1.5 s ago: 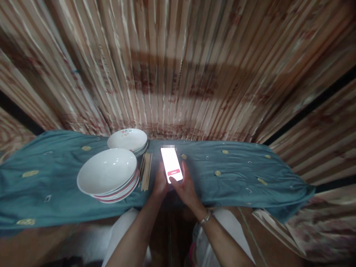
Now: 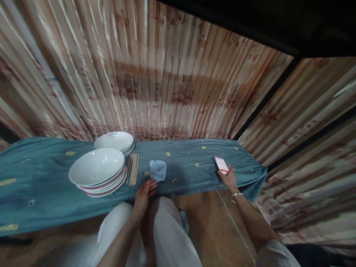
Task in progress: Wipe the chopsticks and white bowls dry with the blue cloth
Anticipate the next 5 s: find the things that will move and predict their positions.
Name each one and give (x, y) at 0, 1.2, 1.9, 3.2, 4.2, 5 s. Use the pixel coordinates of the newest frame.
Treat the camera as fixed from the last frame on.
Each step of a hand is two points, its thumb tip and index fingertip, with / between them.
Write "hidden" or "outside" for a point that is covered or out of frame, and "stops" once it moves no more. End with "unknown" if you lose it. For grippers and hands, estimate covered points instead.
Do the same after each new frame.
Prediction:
smartphone: (221, 165) hidden (238, 164) stops
small blue cloth: (158, 170) (158, 170) (156, 169) (158, 166) (163, 159) (168, 159)
pair of wooden chopsticks: (136, 169) (136, 169) (136, 169) (137, 164) (149, 167) (150, 170)
left hand: (150, 179)/(154, 180) (148, 181)/(151, 180) (141, 181)/(142, 176) (138, 179)/(142, 171) (143, 180)/(147, 173) (141, 180)/(143, 181)

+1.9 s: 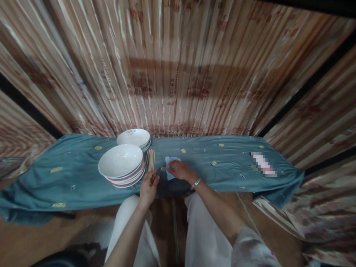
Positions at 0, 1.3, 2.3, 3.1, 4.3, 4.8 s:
small blue cloth: (172, 165) (174, 162) (179, 156) (183, 156) (174, 154) (182, 152)
pair of wooden chopsticks: (153, 161) (154, 159) (165, 162) (166, 166) (179, 149) (185, 156)
left hand: (158, 176)/(158, 171) (155, 173)/(158, 166) (159, 175)/(163, 169) (158, 175)/(160, 176) (175, 159)/(176, 164) (184, 167)/(183, 172)
right hand: (169, 171)/(168, 168) (177, 168)/(175, 168) (183, 160)/(180, 160) (190, 156)/(188, 161) (176, 156)/(176, 158) (187, 151)/(185, 152)

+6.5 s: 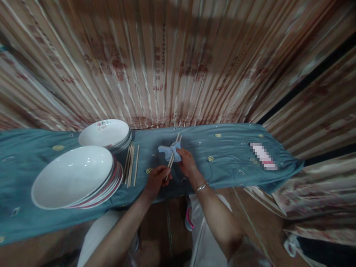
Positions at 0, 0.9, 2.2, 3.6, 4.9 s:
small blue cloth: (170, 152) hidden (184, 144) hidden (170, 153)
pair of wooden chopsticks: (173, 156) (179, 161) (181, 161) (178, 162) (174, 153)
left hand: (172, 168)/(169, 174) (177, 173)/(178, 178) (178, 175)/(178, 181) (175, 175)/(175, 180) (172, 169)/(174, 172)

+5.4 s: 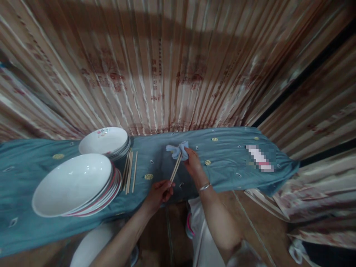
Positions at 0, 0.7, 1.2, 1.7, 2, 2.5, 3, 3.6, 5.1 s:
small blue cloth: (165, 161) (161, 165) (174, 154) (168, 160) (163, 165) (168, 162) (167, 157) (168, 161) (174, 158)
pair of wooden chopsticks: (176, 167) (167, 154) (174, 165) (172, 163) (168, 158) (172, 153) (161, 165) (159, 181) (159, 159)
left hand: (173, 181)/(175, 186) (165, 172)/(168, 176) (172, 180)/(173, 185) (169, 179)/(170, 184) (166, 175)/(167, 180) (165, 172)/(166, 176) (151, 165)/(155, 170) (162, 177)/(163, 180) (157, 171)/(160, 173)

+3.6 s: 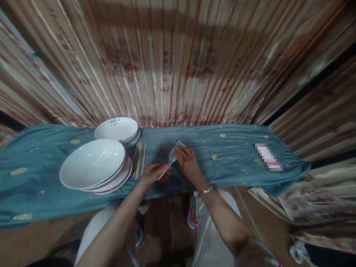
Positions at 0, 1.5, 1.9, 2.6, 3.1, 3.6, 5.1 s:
small blue cloth: (175, 151) (182, 149) (170, 156) (176, 153) (180, 149) stops
pair of wooden chopsticks: (166, 169) (168, 148) (177, 150) (181, 156) (182, 159) (182, 156) (184, 159)
left hand: (170, 165)/(170, 169) (167, 159)/(168, 161) (174, 161)/(174, 168) (180, 167)/(181, 172) (181, 169)/(182, 175) (181, 166)/(184, 171) (183, 169)/(185, 175)
right hand: (177, 158)/(172, 154) (188, 145)/(184, 146) (174, 156)/(173, 157) (181, 149)/(180, 151) (184, 146)/(183, 147) (185, 146)/(183, 148) (187, 146)/(186, 147)

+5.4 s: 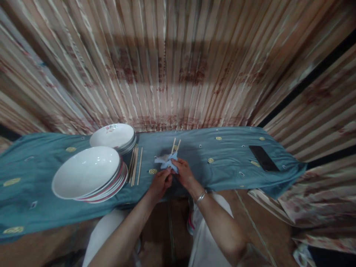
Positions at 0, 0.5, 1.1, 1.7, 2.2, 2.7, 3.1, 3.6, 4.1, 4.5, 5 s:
small blue cloth: (169, 162) (182, 153) (201, 146) (184, 154) (196, 167) (205, 167) (212, 167) (169, 162) (172, 164) (171, 162) (169, 162)
pair of wooden chopsticks: (173, 155) (179, 167) (176, 162) (173, 166) (176, 161) (195, 154) (209, 148) (211, 153) stops
left hand: (174, 168)/(175, 174) (179, 175)/(180, 182) (171, 173)/(171, 179) (168, 173)/(168, 180) (165, 168)/(163, 162) (164, 170)/(165, 164) (163, 170)/(164, 165) (149, 174)/(151, 166) (151, 176)/(152, 168) (147, 177)/(148, 167) (145, 177)/(145, 168)
right hand: (171, 160)/(171, 163) (185, 151)/(185, 152) (201, 147)/(199, 148) (182, 160)/(178, 157) (198, 165)/(195, 166) unknown

